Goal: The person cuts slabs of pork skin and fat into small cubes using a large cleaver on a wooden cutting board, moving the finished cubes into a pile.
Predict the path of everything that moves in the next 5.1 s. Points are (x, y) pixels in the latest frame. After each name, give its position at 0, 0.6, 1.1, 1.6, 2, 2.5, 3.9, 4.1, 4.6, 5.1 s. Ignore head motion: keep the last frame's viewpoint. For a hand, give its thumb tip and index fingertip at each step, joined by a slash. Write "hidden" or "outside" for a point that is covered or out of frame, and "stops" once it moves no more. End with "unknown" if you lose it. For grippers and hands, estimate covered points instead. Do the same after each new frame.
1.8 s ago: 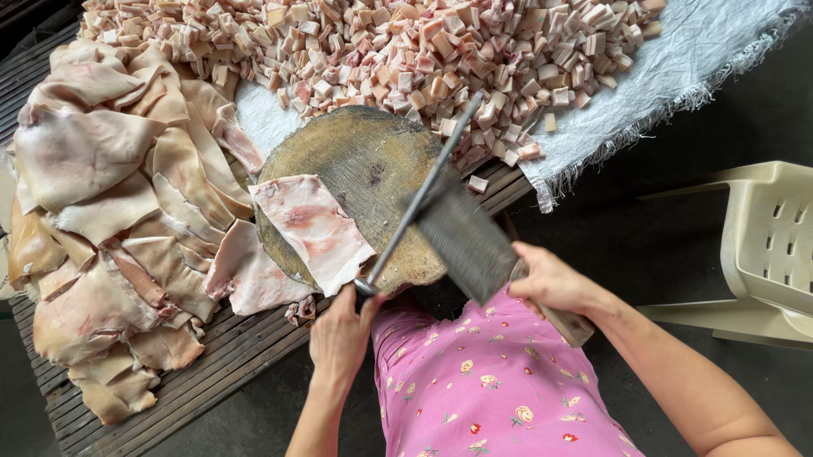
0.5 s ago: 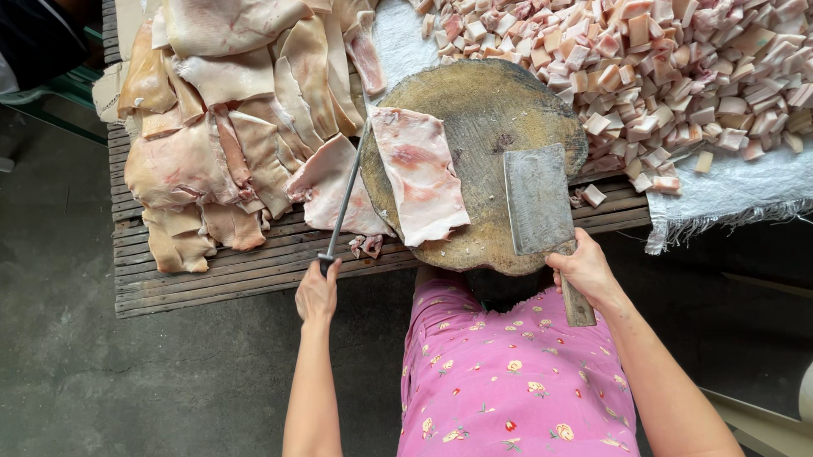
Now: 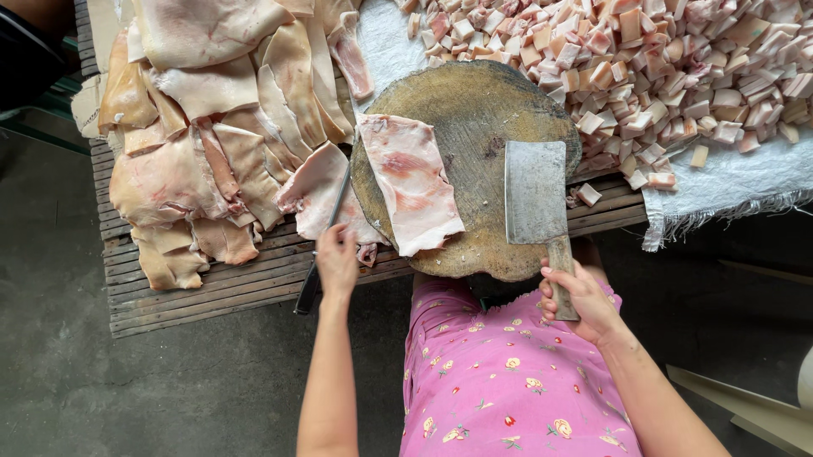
large steel cleaver: (540, 207) (550, 161) (547, 158) (509, 155) (499, 146) (522, 96) (475, 150) (471, 165) (463, 153) (467, 142)
pink slab of pork skin: (409, 182) (417, 163) (460, 176) (460, 175) (459, 188) (454, 184) (450, 178) (453, 169) (438, 184) (440, 179)
left hand: (352, 233)/(343, 227) (409, 145)/(409, 146) (441, 167)/(429, 168) (437, 174)/(428, 164) (467, 168)/(473, 148) (439, 172)/(432, 151) (409, 148)/(400, 131) (430, 164)/(429, 148) (424, 169)/(428, 154) (386, 154)/(385, 136)
right hand: (548, 270)/(545, 262) (558, 231)/(575, 219) (560, 218)/(574, 211) (523, 210)/(544, 194) (519, 196)/(537, 189) (544, 204)/(566, 179) (493, 224)/(510, 212) (498, 239)/(514, 228) (494, 207)/(504, 202) (486, 230)/(504, 209)

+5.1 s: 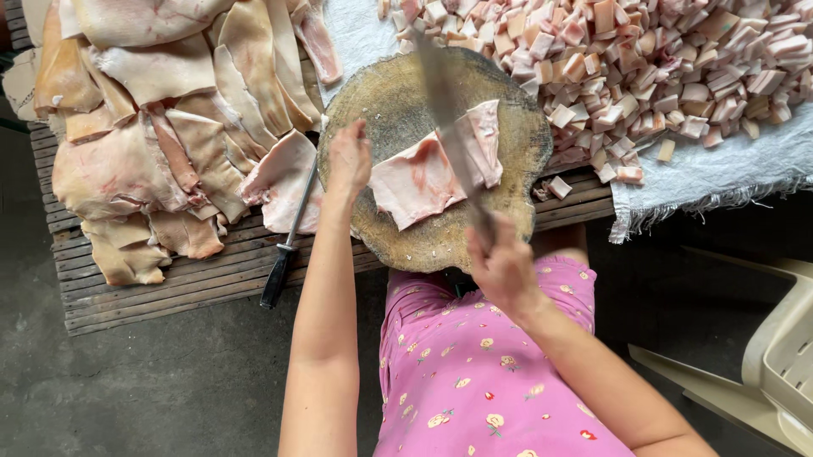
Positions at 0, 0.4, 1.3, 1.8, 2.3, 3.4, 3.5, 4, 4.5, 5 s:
large steel cleaver: (451, 137) (419, 147) (450, 119) (433, 190) (429, 149) (391, 145) (408, 141) (480, 167) (526, 141) (537, 87)
pink slab of pork skin: (422, 178) (416, 187) (422, 181) (424, 189) (418, 196) hidden hidden hidden hidden hidden
narrow pale pork strip: hidden hidden hidden hidden hidden (421, 218) (408, 217) (345, 182) (443, 125) (475, 145)
tapered pork strip: hidden (485, 133) (485, 133) (485, 133) (485, 133) (485, 133) (485, 133) (457, 135) (439, 139) (417, 144)
red-tipped pork strip: hidden hidden (465, 200) (465, 200) (465, 200) (465, 200) (465, 200) (470, 202) (449, 206) (449, 206)
long pork strip: hidden hidden hidden hidden (468, 135) (468, 135) (468, 135) (444, 141) (436, 144) (421, 148)
left hand: (364, 139)/(362, 119) (406, 174)/(400, 157) (400, 157)/(388, 137) (402, 163)/(392, 151) (396, 171)/(394, 162) (404, 200)/(396, 187) (390, 198)/(380, 188) (351, 176)/(348, 161) (430, 125)/(432, 112) (453, 154)/(447, 145)
right hand: (470, 234)/(489, 211) (445, 204)/(461, 194) (488, 207)/(500, 194) (469, 251)/(484, 227) (467, 219)/(476, 199) (423, 208)/(439, 203) (447, 212)/(457, 206) (491, 227)/(505, 217) (526, 220)/(540, 209) (539, 205)/(554, 187)

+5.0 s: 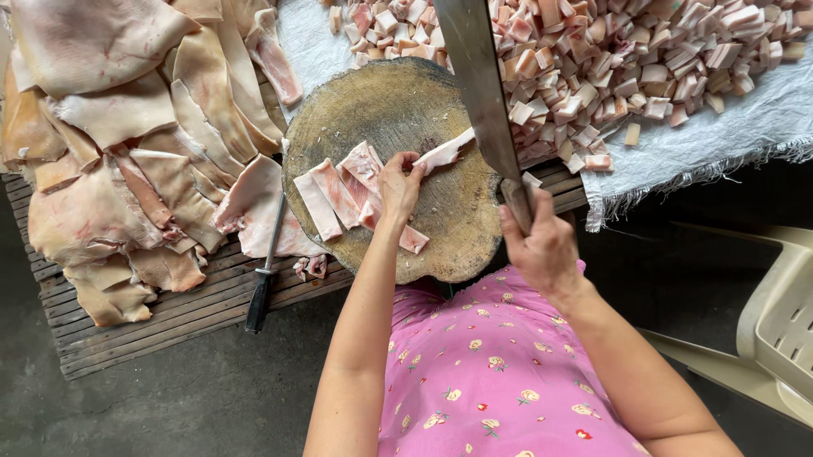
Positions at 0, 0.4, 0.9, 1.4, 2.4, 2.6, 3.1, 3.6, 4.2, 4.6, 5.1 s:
large steel cleaver: (486, 95) (478, 142) (450, 172) (518, 137) (504, 138) (498, 153) (502, 150) (461, 148) (453, 157) (465, 146) (469, 194)
narrow pale pork strip: (442, 152) (434, 160) (433, 160) (460, 142) hidden hidden hidden hidden hidden hidden hidden
tapered pork strip: (367, 165) (367, 165) (367, 165) (367, 165) (367, 165) (381, 181) (445, 150) (443, 156) (439, 157) (436, 160) (429, 170)
left hand: (422, 164)/(415, 156) (419, 166)/(414, 160) (418, 164)/(412, 158) (461, 161)/(463, 124) (364, 147)/(346, 132) (368, 165)/(351, 149) (422, 146)/(415, 136) (419, 159)/(413, 151) stops
right hand: (503, 212)/(517, 192) (501, 208)/(515, 191) (476, 229)/(490, 218) (519, 212)/(531, 210) (519, 216)/(532, 210) (514, 223)/(530, 216) (513, 219)/(528, 213) (487, 217)/(504, 206) (477, 222)/(495, 212) (497, 221)/(507, 211) (504, 256)/(519, 244)

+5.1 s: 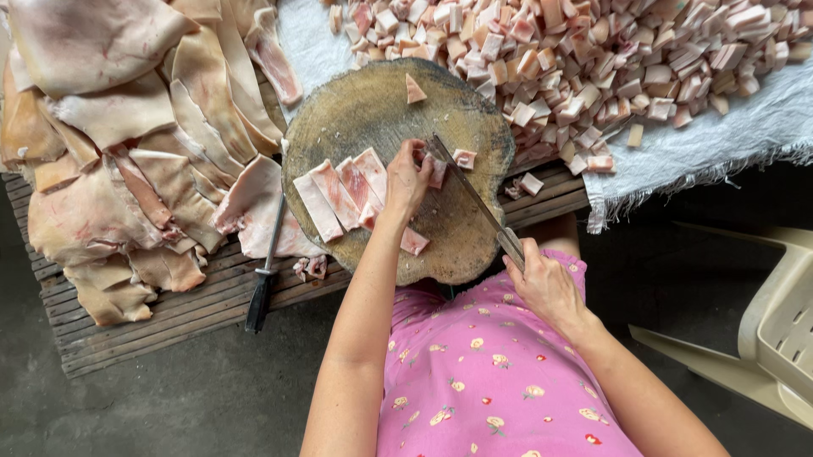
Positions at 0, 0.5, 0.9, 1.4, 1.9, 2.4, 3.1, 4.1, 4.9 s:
large steel cleaver: (473, 194) (460, 165) (452, 128) (439, 165) (498, 147) (505, 141) (506, 147) (497, 149) (471, 143)
tapered pork strip: (433, 170) (433, 189) (436, 170) (437, 159) hidden hidden hidden hidden hidden
red-tipped pork strip: (408, 237) (408, 237) (408, 237) (408, 237) (408, 237) (408, 237) (408, 237) (436, 206) (434, 162)
left hand: (426, 159)/(421, 149) (424, 202)/(422, 164) (438, 189)/(413, 158) (435, 171)/(428, 160) (419, 148)/(414, 126) (481, 170)/(473, 148) (449, 49)/(423, 34) (405, 191)/(405, 181) (413, 165)/(407, 162)
right hand: (507, 256)/(522, 245) (494, 231)/(506, 221) (493, 241)/(507, 215) (476, 228)/(493, 219) (517, 211)/(514, 215) (519, 217)/(531, 215) (520, 224)/(531, 223) (519, 227)/(533, 218) (500, 215)/(512, 201)

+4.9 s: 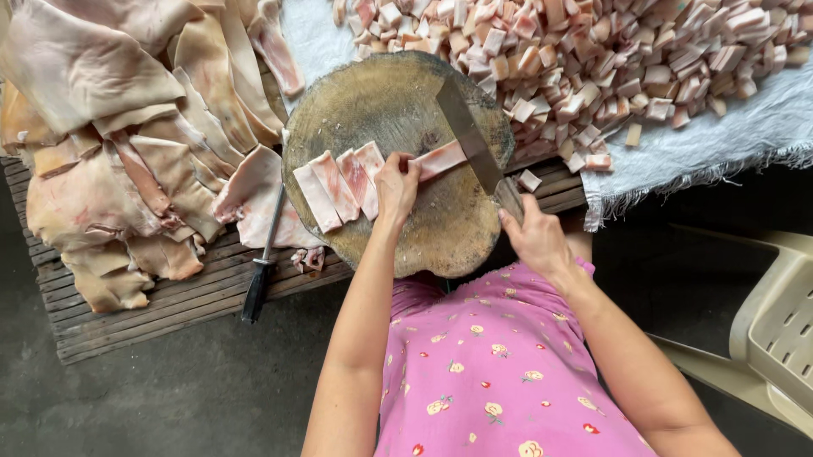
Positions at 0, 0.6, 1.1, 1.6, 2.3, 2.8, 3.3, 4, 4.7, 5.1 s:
large steel cleaver: (473, 143) (460, 155) (443, 169) (462, 158) (468, 163) (446, 143) (448, 115) (432, 133) (495, 133) (504, 146)
long pork strip: (372, 163) (372, 163) (372, 163) (372, 163) (419, 156) (418, 173) (421, 173) (420, 177) hidden hidden
left hand: (414, 166)/(409, 163) (413, 162)/(409, 159) (417, 169)/(413, 162) (356, 155)/(357, 126) (402, 166)/(402, 162) (403, 182)/(395, 180) (404, 184)/(400, 181) (408, 181)/(403, 174) (455, 189)/(416, 156) (419, 142)/(403, 96)
right hand: (501, 215)/(512, 201) (493, 225)/(504, 214) (472, 230)/(489, 217) (505, 240)/(515, 223) (503, 228)/(517, 216) (484, 236)/(499, 213) (495, 223)/(508, 202) (482, 242)/(497, 219) (513, 222)/(526, 215) (516, 224)/(528, 224)

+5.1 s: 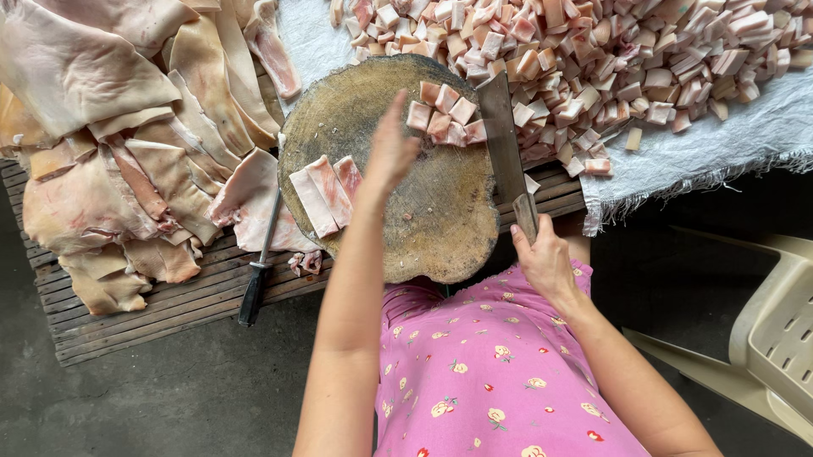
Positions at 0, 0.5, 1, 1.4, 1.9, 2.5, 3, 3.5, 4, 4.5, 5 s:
large steel cleaver: (504, 146) (459, 181) (461, 153) (447, 167) (434, 183) (430, 193) (422, 196) (471, 177) (437, 147) (442, 156) (439, 174)
red-streaked pork strip: (349, 178) (378, 192) (403, 180) (394, 182) (391, 194) (391, 201) hidden hidden hidden hidden hidden
pink pork strip: (332, 190) (332, 190) (332, 190) (332, 190) (332, 190) (332, 190) (332, 190) (378, 181) (396, 179) (394, 181) (396, 190)
left hand: (418, 139)/(403, 92) (380, 179)/(371, 176) (388, 180)/(384, 176) (385, 182)/(380, 179) (395, 183)/(391, 182) (403, 181)/(401, 178) (324, 160)/(309, 144) (365, 166)/(362, 157) (384, 185)/(378, 182) (383, 185)/(375, 183) (387, 181)/(383, 179)
right hand: (515, 226)/(527, 225) (496, 247)/(509, 235) (500, 247)/(514, 226) (483, 232)/(498, 220) (470, 249)/(484, 234) (469, 253)/(485, 244) (476, 263)/(487, 249) (509, 250)/(522, 237) (492, 249)/(506, 224) (488, 234)/(501, 216) (484, 239)/(495, 227)

